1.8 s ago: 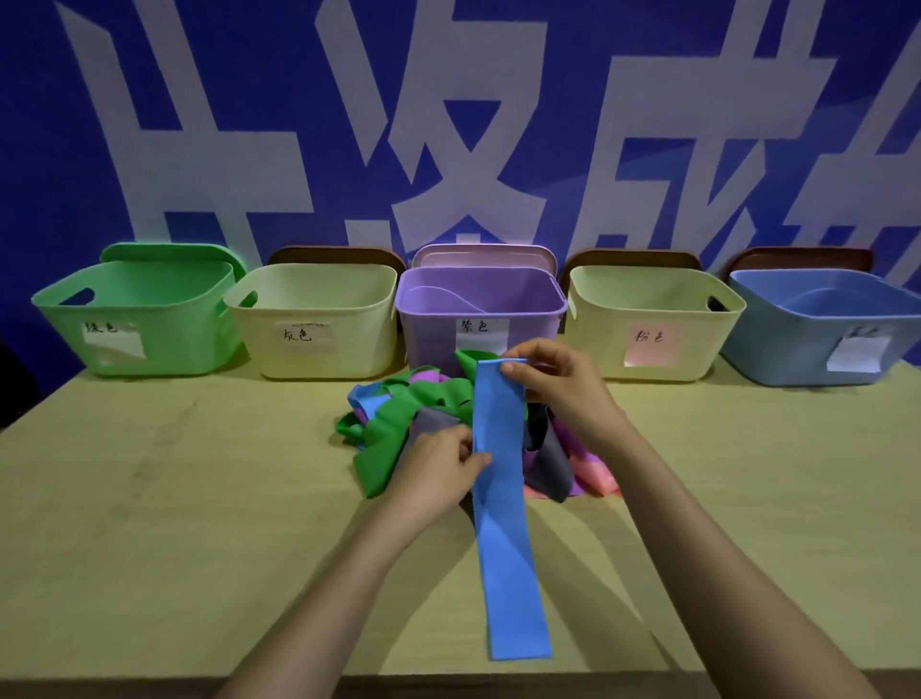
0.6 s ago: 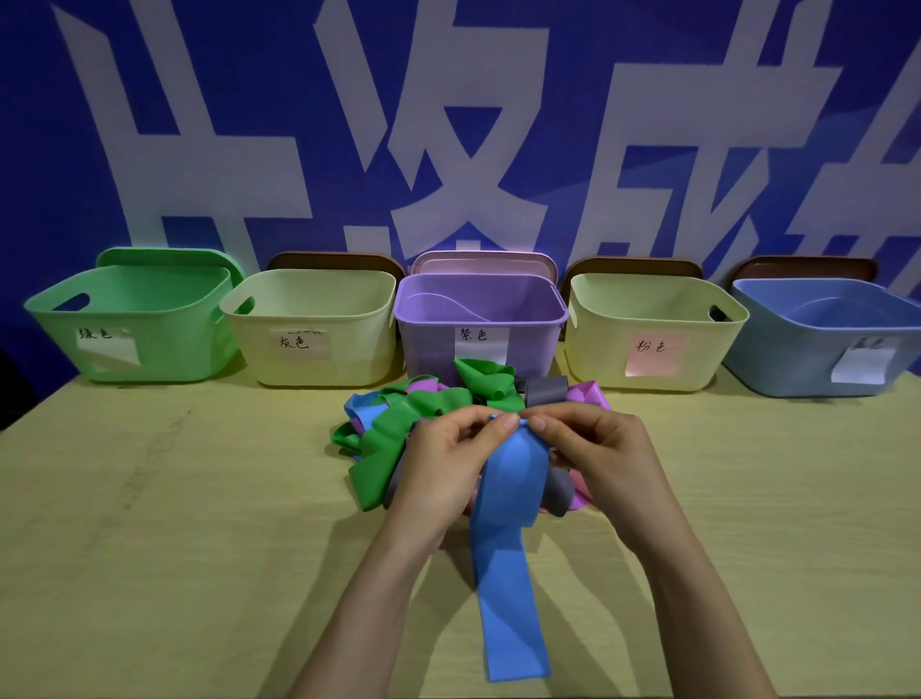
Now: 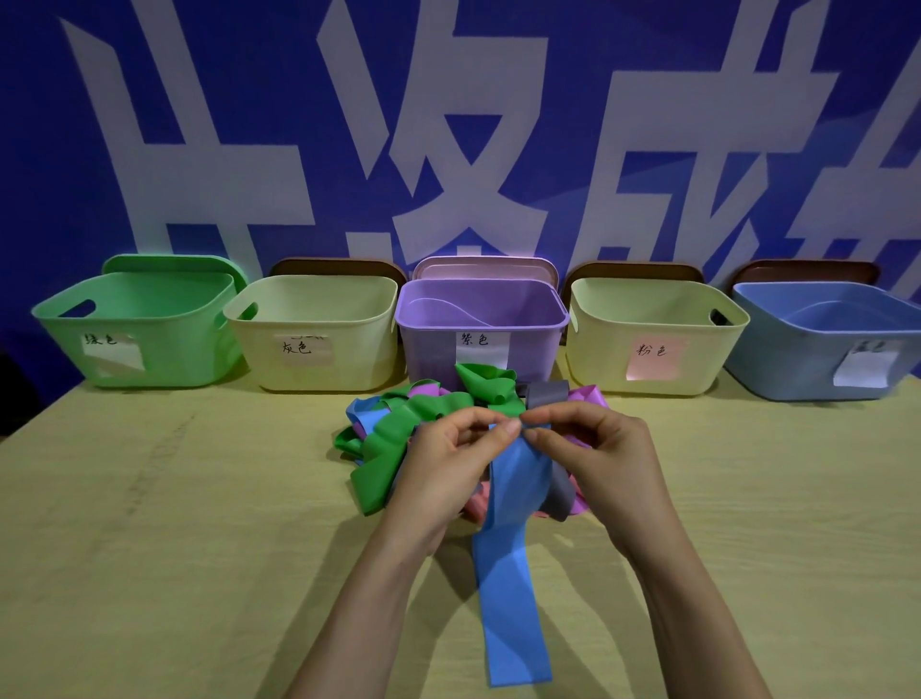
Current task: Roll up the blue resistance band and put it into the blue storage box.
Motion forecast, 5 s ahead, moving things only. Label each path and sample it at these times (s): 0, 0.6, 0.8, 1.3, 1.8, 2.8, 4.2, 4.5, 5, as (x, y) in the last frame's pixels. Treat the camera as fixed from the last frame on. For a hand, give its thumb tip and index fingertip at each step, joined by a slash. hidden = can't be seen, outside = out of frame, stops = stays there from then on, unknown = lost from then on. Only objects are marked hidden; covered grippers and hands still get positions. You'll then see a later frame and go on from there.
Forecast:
blue resistance band: (502, 540) (516, 536) (517, 536) (511, 536) (506, 533) (509, 530) (518, 523) stops
left hand: (523, 421)/(523, 424) (516, 429)/(517, 412) (524, 434)/(523, 412) (510, 427)/(518, 430) (512, 407)/(519, 413) (514, 439)/(523, 434) (530, 446)/(526, 446) (532, 448)/(531, 438) (519, 427)/(525, 427)
right hand: (526, 434)/(526, 417) (526, 434)/(527, 420) (533, 424)/(527, 425) (535, 421)/(533, 410) (524, 433)/(529, 402) (531, 433)/(535, 416) (549, 427)/(541, 412) (540, 442)/(539, 415) (527, 447)/(536, 404)

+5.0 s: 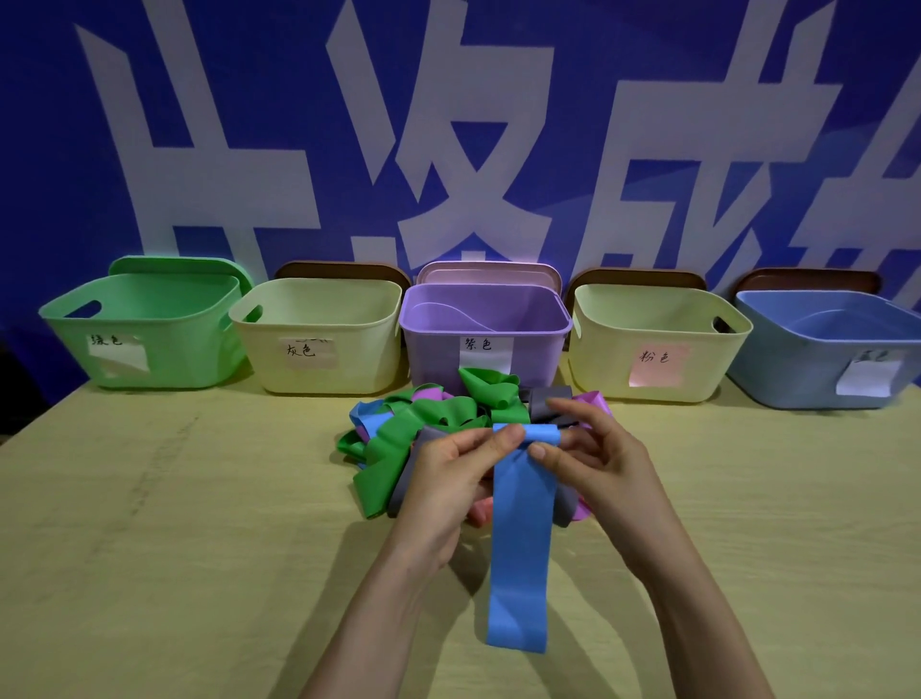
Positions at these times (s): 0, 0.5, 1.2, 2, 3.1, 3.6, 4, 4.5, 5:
blue resistance band: (522, 526) (522, 515) (526, 505) (525, 487) (531, 494) (527, 493) (530, 488) (531, 478) (517, 476)
left hand: (524, 432)/(529, 433) (524, 443)/(520, 422) (543, 460)/(531, 467) (522, 441)/(529, 430) (539, 439)/(536, 444) (522, 457)/(525, 425) (528, 453)/(525, 435) (546, 454)/(534, 444) (518, 452)/(515, 428)
right hand: (532, 452)/(540, 410) (541, 446)/(532, 427) (544, 455)/(545, 428) (533, 457)/(537, 427) (542, 460)/(542, 425) (532, 466)/(535, 432) (547, 439)/(537, 435) (535, 459)/(538, 433) (519, 471)/(529, 433)

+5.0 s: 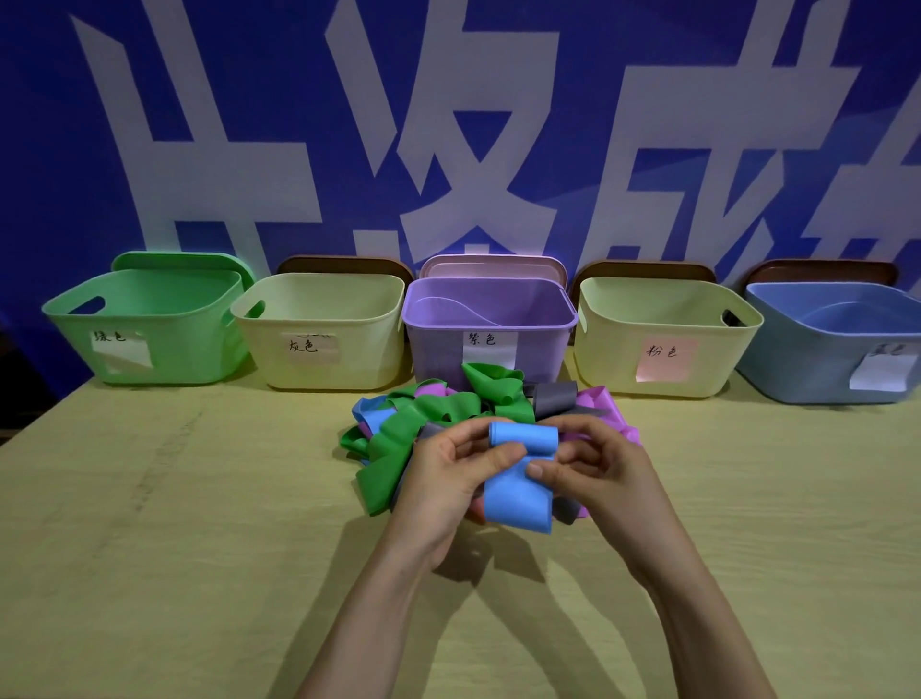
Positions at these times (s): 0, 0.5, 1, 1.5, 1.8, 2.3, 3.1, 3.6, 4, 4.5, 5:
blue resistance band: (521, 474) (528, 477) (533, 458) (521, 459) (522, 453) (533, 452) (572, 534) (779, 282) outside (901, 242) (815, 308)
left hand: (522, 450)/(519, 426) (534, 464)/(525, 422) (535, 474)/(535, 440) (515, 439)/(529, 432) (517, 463)/(522, 430) (516, 439)/(529, 422) (557, 552)/(552, 532) (737, 338)/(732, 303) outside (864, 279)/(863, 269) (801, 323)/(807, 312)
right hand: (522, 469)/(533, 430) (548, 440)/(538, 444) (543, 453)/(544, 424) (531, 465)/(532, 433) (538, 441)/(530, 433) (542, 450)/(538, 425) (572, 548)/(585, 511) (754, 321)/(759, 298) outside (877, 272)/(882, 262) (787, 341)/(798, 341)

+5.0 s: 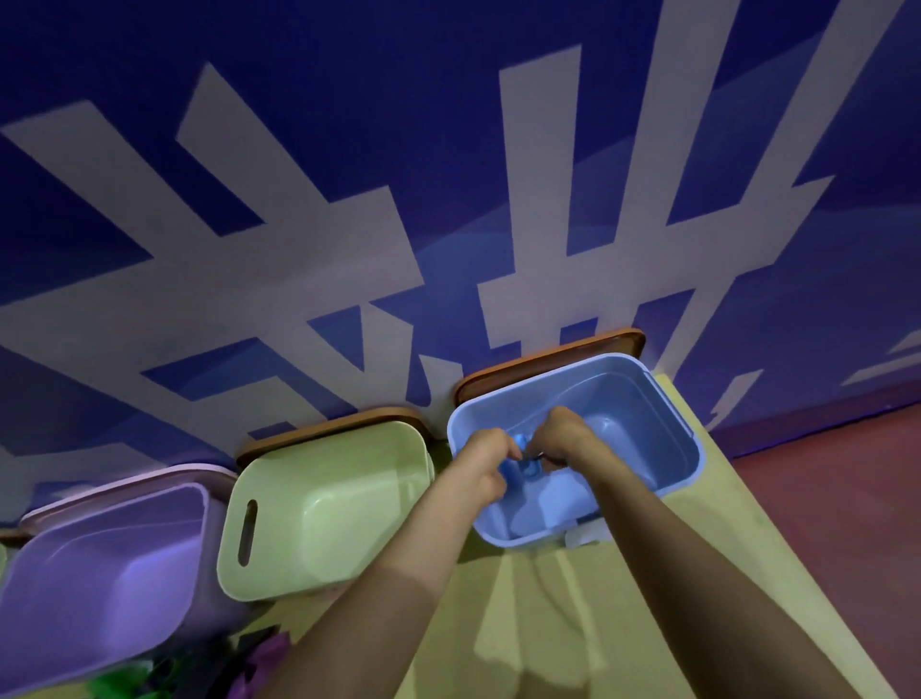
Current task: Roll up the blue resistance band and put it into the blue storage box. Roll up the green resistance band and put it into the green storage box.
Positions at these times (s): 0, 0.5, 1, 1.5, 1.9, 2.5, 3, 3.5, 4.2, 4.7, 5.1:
green resistance band: (121, 682) (121, 682) (121, 682) (121, 682) (121, 682) outside outside outside outside stops
left hand: (516, 464)/(517, 454) (512, 468)/(514, 461) (514, 451)/(510, 454) (231, 613)/(232, 578) outside outside outside outside outside outside outside
right hand: (526, 456)/(536, 455) (523, 462)/(533, 459) (536, 443)/(539, 438) (284, 608)/(285, 570) outside outside/(168, 680) outside outside outside outside outside

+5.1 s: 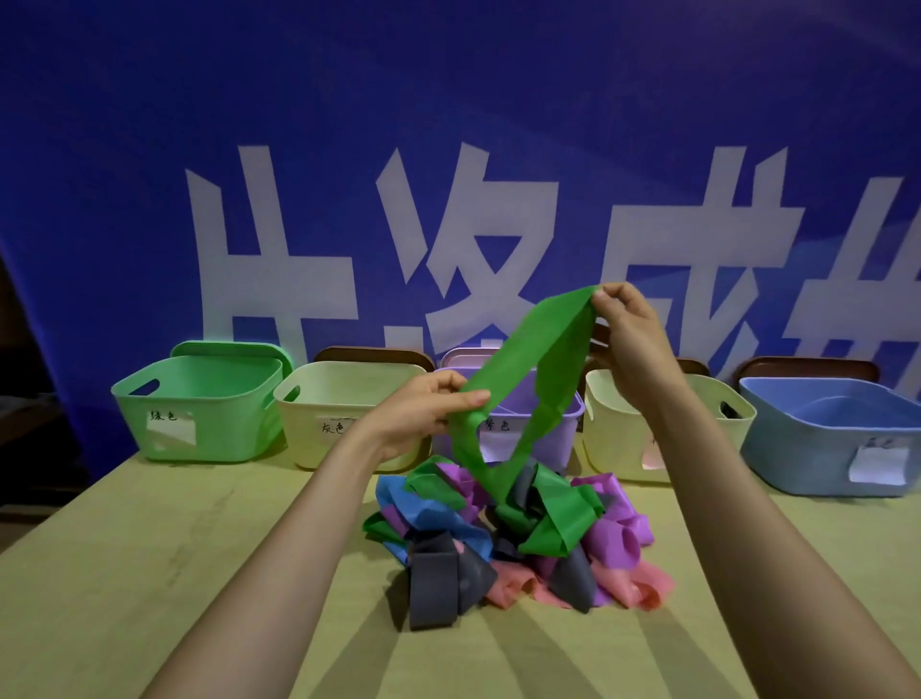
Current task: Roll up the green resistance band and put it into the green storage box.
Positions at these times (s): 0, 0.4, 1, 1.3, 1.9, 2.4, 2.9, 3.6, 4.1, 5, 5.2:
green resistance band: (532, 375) (531, 375) (524, 382) (517, 386) (509, 422) (542, 395) (511, 473) (538, 490) (538, 662) outside outside
left hand: (486, 401)/(485, 396) (475, 384)/(474, 375) (445, 379)/(442, 368) (449, 388)/(439, 380) (490, 367)/(494, 359) (533, 306)/(533, 296) (522, 299)/(521, 290) (534, 479)/(528, 451) (527, 573)/(540, 561) (518, 550)/(526, 554) (529, 545)/(534, 557)
right hand: (593, 290)/(587, 302) (615, 308)/(610, 318) (597, 393)/(601, 360) (619, 370)/(610, 358) (579, 444)/(551, 405) (556, 295)/(562, 283) (544, 282)/(540, 289) (548, 367)/(543, 371) (535, 464)/(532, 463) (536, 559)/(529, 559) (538, 564)/(530, 557)

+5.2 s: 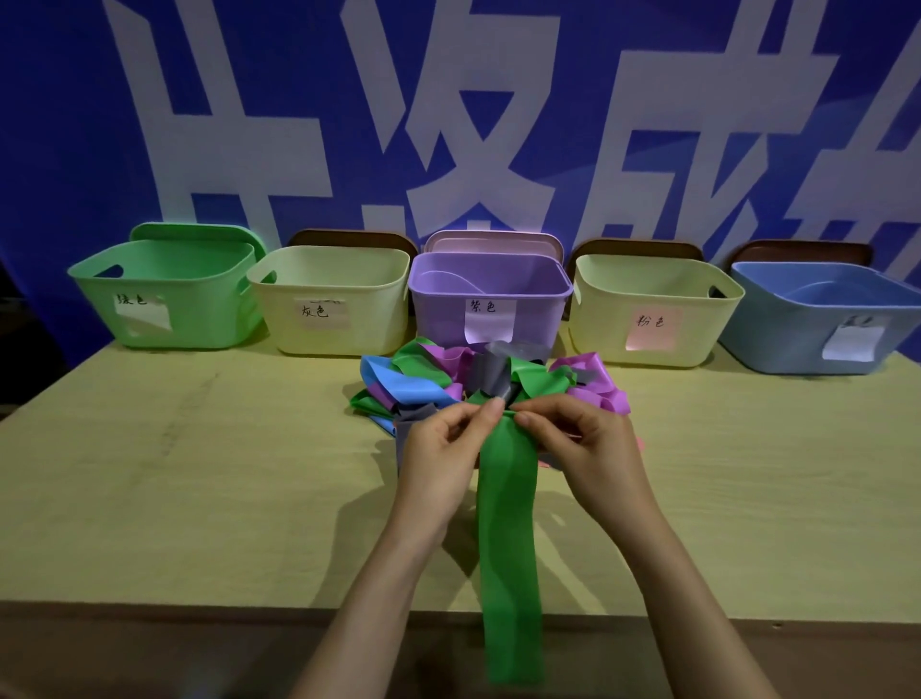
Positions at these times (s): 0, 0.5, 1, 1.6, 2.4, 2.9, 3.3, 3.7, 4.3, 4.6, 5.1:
green resistance band: (509, 540) (512, 538) (515, 533) (518, 529) (520, 531) (522, 527) (519, 524) stops
left hand: (511, 396)/(516, 411) (510, 410)/(519, 415) (513, 424)/(518, 404) (515, 409)/(523, 405) (523, 426)/(526, 408) (531, 425)/(533, 416) (518, 413)/(522, 409) (525, 434)/(527, 412) (528, 437)/(531, 417) (533, 435)/(531, 419) (519, 435)/(516, 414)
right hand: (519, 418)/(512, 410) (528, 413)/(520, 417) (531, 421)/(530, 407) (523, 436)/(532, 389) (544, 419)/(537, 415) (542, 428)/(546, 407) (538, 436)/(541, 394) (555, 424)/(536, 420) (549, 430)/(541, 408) (539, 441)/(540, 418) (531, 453)/(533, 417)

